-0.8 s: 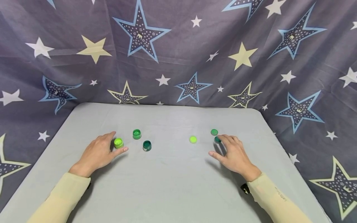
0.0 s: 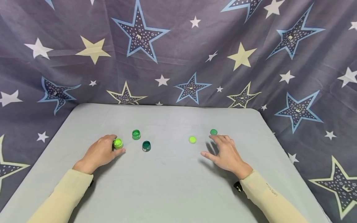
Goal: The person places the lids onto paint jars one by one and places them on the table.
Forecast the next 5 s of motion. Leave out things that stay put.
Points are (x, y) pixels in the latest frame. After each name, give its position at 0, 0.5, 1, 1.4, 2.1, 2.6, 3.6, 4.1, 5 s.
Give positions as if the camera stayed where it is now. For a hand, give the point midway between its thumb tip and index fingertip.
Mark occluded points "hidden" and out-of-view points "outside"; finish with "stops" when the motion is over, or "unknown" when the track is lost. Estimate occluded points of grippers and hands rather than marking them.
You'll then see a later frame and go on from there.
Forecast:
lime green paint jar: (118, 144) (118, 143) (117, 145) (122, 148) (137, 154) (147, 158) (157, 161) (162, 162) (163, 162)
lime green jar lid: (192, 139) (192, 139) (192, 139) (192, 139) (192, 139) (192, 139) (192, 140) (193, 144) (189, 152)
left hand: (116, 144) (116, 146) (115, 147) (121, 149) (135, 157) (144, 160) (155, 163) (159, 164) (160, 164)

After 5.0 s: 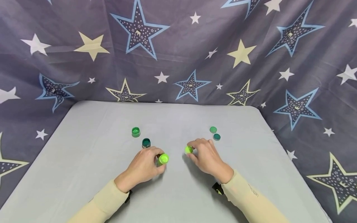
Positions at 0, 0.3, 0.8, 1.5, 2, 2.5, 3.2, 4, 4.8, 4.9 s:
lime green paint jar: (163, 159) (165, 160) (168, 161) (170, 164) stops
lime green jar lid: (189, 149) (188, 152) (184, 155) (181, 158) (176, 163) stops
left hand: (160, 161) (162, 161) (165, 163) (166, 166) (165, 168) (166, 169) (166, 168) (168, 168) stops
right hand: (183, 151) (182, 154) (178, 157) (175, 160) (171, 165) stops

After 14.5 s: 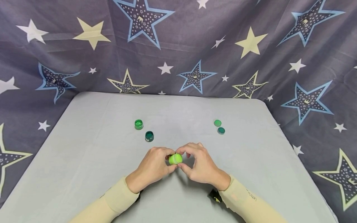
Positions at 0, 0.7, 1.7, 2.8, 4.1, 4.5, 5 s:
lime green paint jar: (172, 160) (172, 160) (172, 159) (172, 159) (172, 155) (166, 149) (152, 141)
lime green jar lid: (178, 159) (178, 158) (178, 157) (178, 157) (175, 153) (169, 148) (153, 138)
left hand: (173, 162) (173, 161) (173, 161) (173, 160) (171, 156) (164, 151) (150, 142)
right hand: (173, 159) (172, 160) (172, 158) (171, 159) (177, 152) (180, 151) (184, 151)

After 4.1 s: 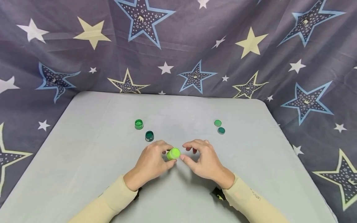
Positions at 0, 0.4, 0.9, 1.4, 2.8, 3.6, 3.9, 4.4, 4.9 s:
lime green paint jar: (172, 155) (166, 149) (152, 141) (137, 142) (125, 145) hidden hidden hidden hidden
lime green jar lid: (175, 153) (169, 147) (153, 138) (138, 140) (125, 143) hidden hidden hidden hidden
left hand: (171, 156) (164, 150) (150, 141) (135, 142) (122, 148) (137, 139) (142, 138) (145, 136) (145, 139)
right hand: (177, 151) (180, 150) (184, 151) (185, 151) (187, 151) (190, 152) stops

